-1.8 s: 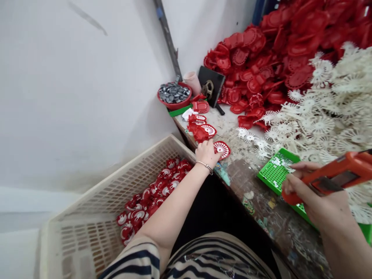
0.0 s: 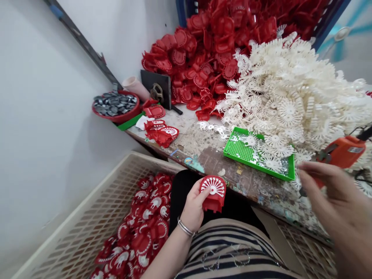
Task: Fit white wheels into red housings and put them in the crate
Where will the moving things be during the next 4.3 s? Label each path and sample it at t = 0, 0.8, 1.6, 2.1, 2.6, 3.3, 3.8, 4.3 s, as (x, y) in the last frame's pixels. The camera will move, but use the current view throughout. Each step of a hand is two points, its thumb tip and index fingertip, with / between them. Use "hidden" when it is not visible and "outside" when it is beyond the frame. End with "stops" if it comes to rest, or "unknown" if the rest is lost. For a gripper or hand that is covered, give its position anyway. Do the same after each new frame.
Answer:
red housing with white wheel: (213, 192) (201, 196) (193, 187) (191, 187) (199, 193) stops
white spoked piece with prongs: hidden (251, 137) (192, 177) (191, 188) (197, 191) stops
left hand: (212, 185)/(210, 178) (200, 189)/(200, 183) (184, 183)/(187, 175) (185, 182)/(188, 176) (191, 183)/(196, 180) (195, 186)/(193, 178) (193, 185)/(195, 180) (189, 183)/(193, 180)

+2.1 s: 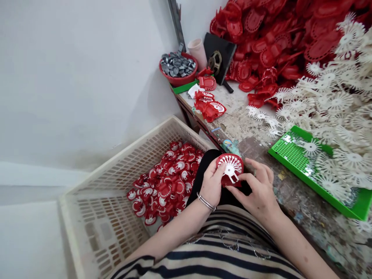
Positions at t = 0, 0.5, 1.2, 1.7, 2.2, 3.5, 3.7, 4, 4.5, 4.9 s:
red housing with white wheel: (230, 170) (235, 178) (235, 175) (236, 177) (235, 176) (246, 185) (247, 187) (251, 189) stops
white spoked piece with prongs: (230, 170) (234, 176) (237, 175) (236, 175) (237, 175) (247, 182) (248, 185) (252, 187) stops
left hand: (226, 162)/(228, 157) (232, 166)/(234, 165) (234, 170)/(233, 162) (232, 169)/(234, 165) (231, 165)/(232, 163) (248, 176)/(244, 170) (250, 179)/(246, 173) (257, 181)/(251, 175) (254, 182)/(250, 177) (254, 181)/(251, 176)
right hand: (231, 182)/(239, 178) (230, 188)/(237, 170) (232, 188)/(244, 169) stops

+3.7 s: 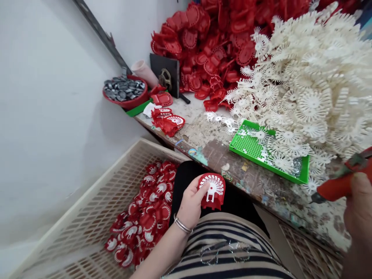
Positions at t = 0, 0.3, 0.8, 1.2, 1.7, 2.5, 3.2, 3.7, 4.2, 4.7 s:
orange electric screwdriver: (348, 180) (342, 174) (347, 157) (283, 102) (269, 109) (264, 116) (282, 101) (283, 117) (312, 109) (310, 106)
red housing with white wheel: (212, 191) (216, 191) (217, 191) (218, 191) (221, 189) (220, 185) (220, 181) (241, 167) (260, 169) (259, 164)
white spoked piece with prongs: (212, 188) (217, 189) (218, 189) (219, 189) (221, 188) (220, 184) (221, 179) (241, 165) (261, 166) (260, 161)
left hand: (211, 182)/(210, 177) (218, 182)/(216, 177) (218, 183)/(217, 178) (217, 182)/(218, 177) (220, 180)/(220, 176) (217, 177)/(218, 174) (218, 173)/(219, 170) (243, 156)/(241, 155) (261, 164)/(269, 157) (260, 157)/(265, 153)
right hand: (341, 169)/(351, 159) (302, 167)/(324, 162) (307, 158)/(314, 160) (259, 111)/(263, 114) (244, 117)/(251, 122) (235, 124)/(245, 124) (251, 112)/(258, 116) (282, 91)/(280, 114) (312, 76)/(316, 94) (317, 77)/(316, 101)

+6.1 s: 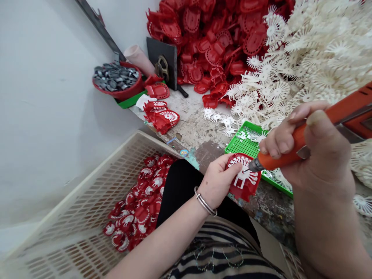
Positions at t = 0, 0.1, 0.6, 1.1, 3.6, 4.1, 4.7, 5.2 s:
orange electric screwdriver: hidden hidden (311, 134) (297, 138) hidden hidden hidden hidden
left hand: (247, 162)/(248, 161) (248, 163)/(247, 161) (245, 164)/(245, 163) (245, 164)/(245, 165) (188, 203)/(193, 197) (185, 201)/(193, 197) (185, 199)/(192, 196) (180, 194)/(188, 193)
right hand: (308, 113)/(304, 121) (304, 116)/(300, 122) (301, 114)/(299, 124) (295, 115)/(295, 126) unknown

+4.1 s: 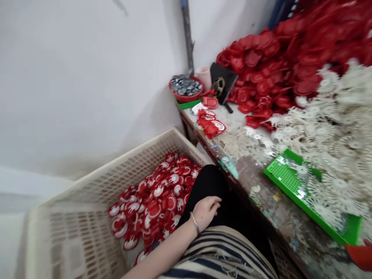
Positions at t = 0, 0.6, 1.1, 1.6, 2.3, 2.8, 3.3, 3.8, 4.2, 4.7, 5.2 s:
red housing: (253, 122) (253, 122) (252, 121) (261, 116) (215, 191) (216, 206) (214, 205) (216, 208) (216, 204) (216, 206) (216, 209)
white fan-shaped wheel: hidden hidden hidden hidden hidden hidden hidden hidden (297, 128) (309, 114) (241, 154)
left hand: (216, 204)/(223, 202) (217, 202)/(221, 202) (213, 196)/(216, 198) (214, 196)/(216, 197) (213, 195)/(216, 190) (213, 194)/(215, 194) (213, 190)/(215, 191) (214, 190)/(217, 190) (212, 190)/(216, 190) (214, 191)/(216, 191) (214, 193)/(215, 193)

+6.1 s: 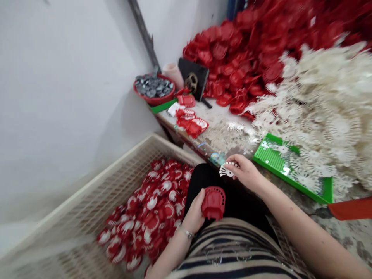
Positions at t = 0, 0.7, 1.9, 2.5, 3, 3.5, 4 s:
white fan-shaped wheel: (228, 169) (215, 194) (215, 198) (211, 201) (210, 197) (212, 198) (213, 199)
white spoked piece with prongs: (232, 126) (232, 126) (232, 126) (232, 126) (235, 123) (240, 127) (239, 132)
left hand: (204, 188)/(214, 192) (205, 190)/(216, 188) (215, 195)/(214, 187) (208, 197)/(211, 193) (207, 195)/(211, 189) (210, 196)/(213, 191) (210, 197)/(213, 192)
right hand: (225, 165)/(225, 164) (216, 193)/(213, 187) (223, 194)/(219, 188) (226, 125)/(231, 124) (232, 127)/(238, 118) (239, 131)/(244, 123) (243, 132)/(245, 125)

